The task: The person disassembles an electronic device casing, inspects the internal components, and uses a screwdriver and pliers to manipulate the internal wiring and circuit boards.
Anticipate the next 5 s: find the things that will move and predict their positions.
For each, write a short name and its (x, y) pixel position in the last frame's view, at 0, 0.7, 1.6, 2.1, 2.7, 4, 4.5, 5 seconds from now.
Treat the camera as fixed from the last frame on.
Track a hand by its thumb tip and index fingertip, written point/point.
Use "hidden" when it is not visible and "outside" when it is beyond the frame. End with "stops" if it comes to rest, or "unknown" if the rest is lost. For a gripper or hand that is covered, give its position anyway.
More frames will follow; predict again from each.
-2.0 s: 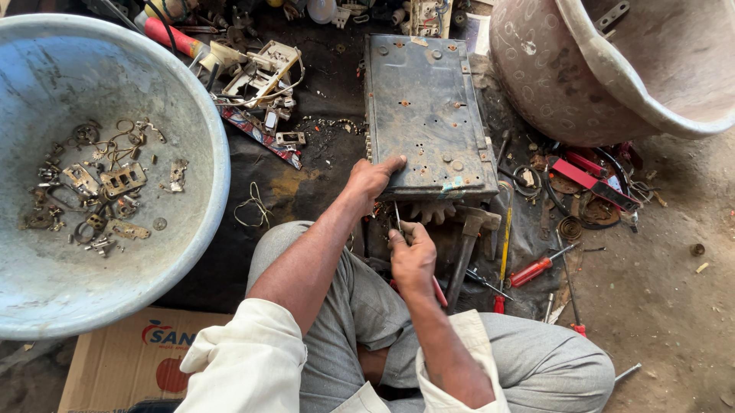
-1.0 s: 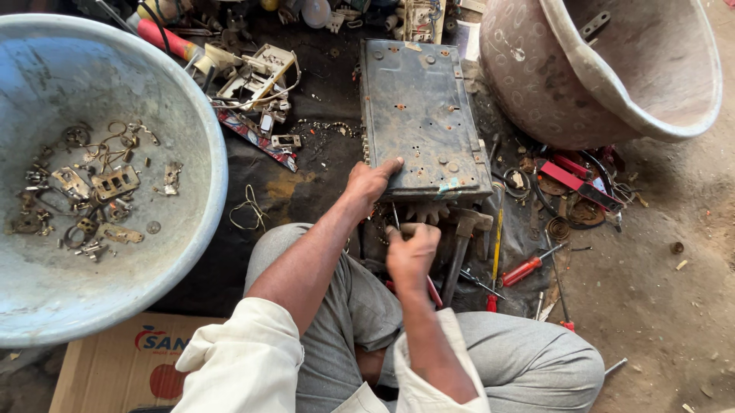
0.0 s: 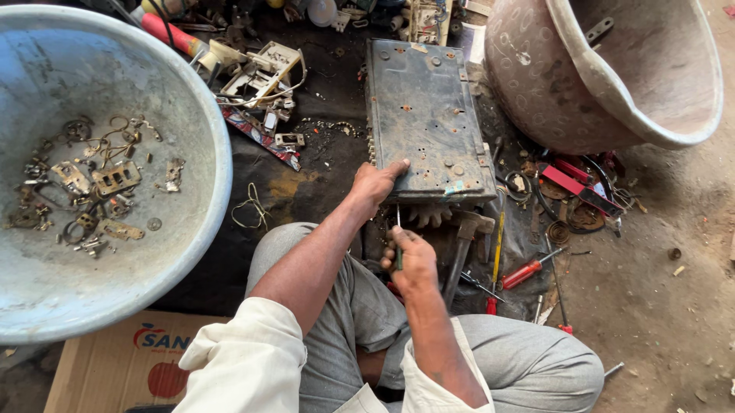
dark grey metal device casing: (427, 118) (428, 119) (428, 119) (427, 120) (429, 138) (389, 129) (388, 133) (387, 139)
green-handled screwdriver: (399, 239) (398, 229) (411, 232) (419, 216) (447, 240) (467, 244) (448, 260) (459, 246)
left hand: (409, 162)/(398, 176) (408, 161)/(395, 175) (408, 163)/(397, 179) (409, 162)/(400, 179) (421, 180)/(416, 201) (358, 140)/(338, 135) (358, 149)/(344, 148) (395, 200)/(377, 200)
right hand: (398, 226)/(392, 234) (386, 229)/(392, 235) (391, 225)/(400, 224) (398, 205)/(405, 205) (460, 203)/(444, 208) (466, 249)/(465, 239) (452, 258)/(443, 256) (462, 236)/(457, 232)

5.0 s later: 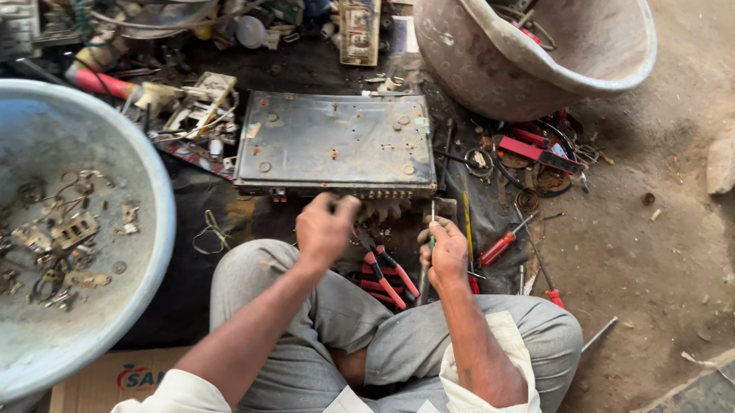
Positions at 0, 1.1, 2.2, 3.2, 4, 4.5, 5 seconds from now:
left hand: (355, 199)/(340, 203) (384, 182)/(404, 160) (386, 187)/(407, 161) stops
right hand: (433, 222)/(428, 219) (429, 225)/(427, 218) (433, 222)/(420, 220) (433, 225)/(435, 222) (442, 222)/(435, 224) (422, 226)/(442, 236) (443, 221)/(437, 230)

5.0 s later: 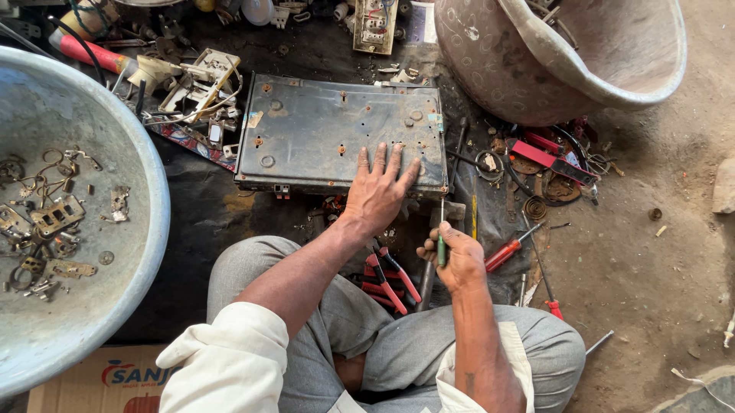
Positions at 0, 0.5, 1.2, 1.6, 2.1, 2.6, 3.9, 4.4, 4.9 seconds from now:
dark grey metal device casing: (342, 134) (341, 134) (340, 133) (340, 133) (341, 133) (341, 133) (373, 133) (372, 122) (378, 116)
green-handled screwdriver: (442, 233) (447, 232) (443, 230) (444, 225) (444, 222) (459, 217) (438, 203) (394, 239) (367, 227)
left hand: (395, 184)/(418, 157) (395, 186)/(416, 156) (394, 184)/(416, 155) (394, 184)/(415, 155) (394, 184)/(415, 155) (393, 185)/(415, 155) (319, 157)/(322, 169) (354, 170)/(332, 169) (333, 150)/(328, 167)
right hand: (448, 224)/(441, 231) (449, 221)/(441, 227) (449, 219)/(435, 229) (430, 224)/(444, 234) (440, 219)/(442, 228) (447, 203)/(441, 209) (430, 194)/(435, 177) (398, 245)/(388, 237) (370, 234)/(361, 228)

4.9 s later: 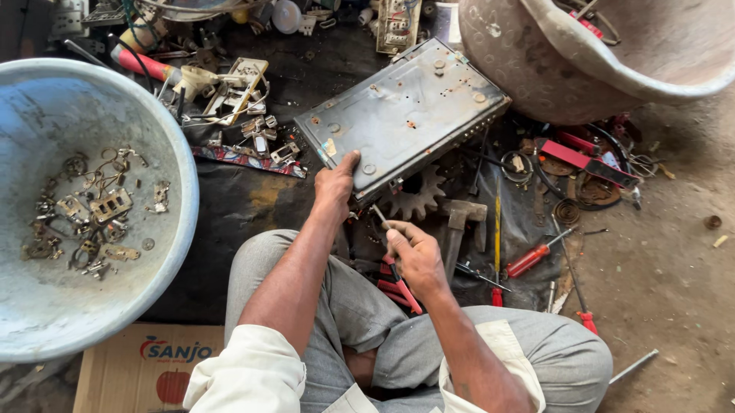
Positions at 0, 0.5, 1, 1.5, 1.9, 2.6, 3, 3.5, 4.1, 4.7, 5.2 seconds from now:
green-handled screwdriver: (388, 227) (379, 230) (380, 231) (382, 233) (380, 231) (390, 229) (396, 240) (397, 233) (394, 229) (401, 233) (401, 230)
left hand: (357, 152)/(353, 168) (359, 154)/(342, 167) (361, 154)/(341, 168) (360, 154)/(342, 168) (364, 155)/(341, 169) (370, 156)/(347, 171) (372, 156)/(348, 172) stops
right hand: (391, 234)/(383, 228) (386, 232)/(374, 228) (388, 231)/(375, 228) (389, 231)/(376, 228) (381, 232)/(377, 223) (387, 233)/(391, 234) (395, 231)/(390, 237) (391, 235)/(405, 225) (391, 228)/(405, 237) (394, 237)/(408, 234) (399, 233)/(407, 241)

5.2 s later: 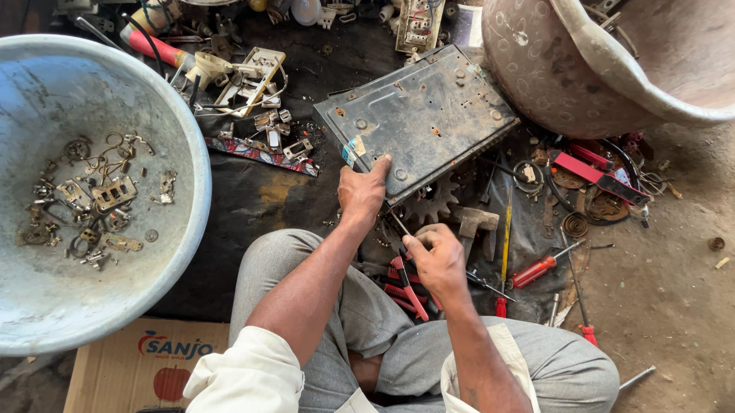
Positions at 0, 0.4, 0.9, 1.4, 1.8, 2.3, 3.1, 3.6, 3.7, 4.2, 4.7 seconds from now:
green-handled screwdriver: (409, 235) (411, 238) (424, 245) (429, 228) (438, 242) (453, 224) (430, 254) (414, 237) stops
left hand: (388, 158)/(359, 171) (388, 156)/(359, 170) (391, 157)/(360, 170) (400, 163)/(369, 174) (406, 173)/(380, 185) (358, 147)/(341, 143) (405, 162)/(383, 167) stops
right hand: (407, 238)/(414, 246) (400, 238)/(422, 229) (410, 232)/(424, 240) (406, 214)/(405, 221) (424, 228)/(426, 226) (446, 207)/(432, 215) (434, 262)/(425, 252) (414, 242)/(404, 236) (415, 241)/(405, 235) (420, 239)/(406, 233) (422, 238)/(425, 229)

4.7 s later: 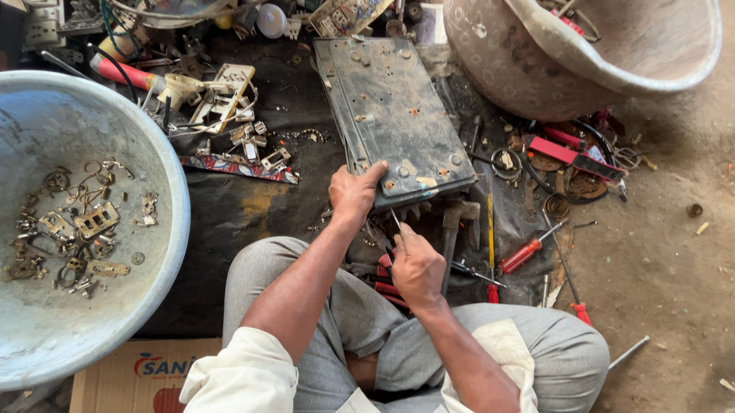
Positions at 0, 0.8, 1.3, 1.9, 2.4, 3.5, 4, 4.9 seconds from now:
right hand: (406, 234)/(409, 225) (396, 237)/(406, 233) (404, 234)/(398, 242) (409, 237)/(402, 245) (399, 234)/(409, 242) (409, 230)/(403, 242) stops

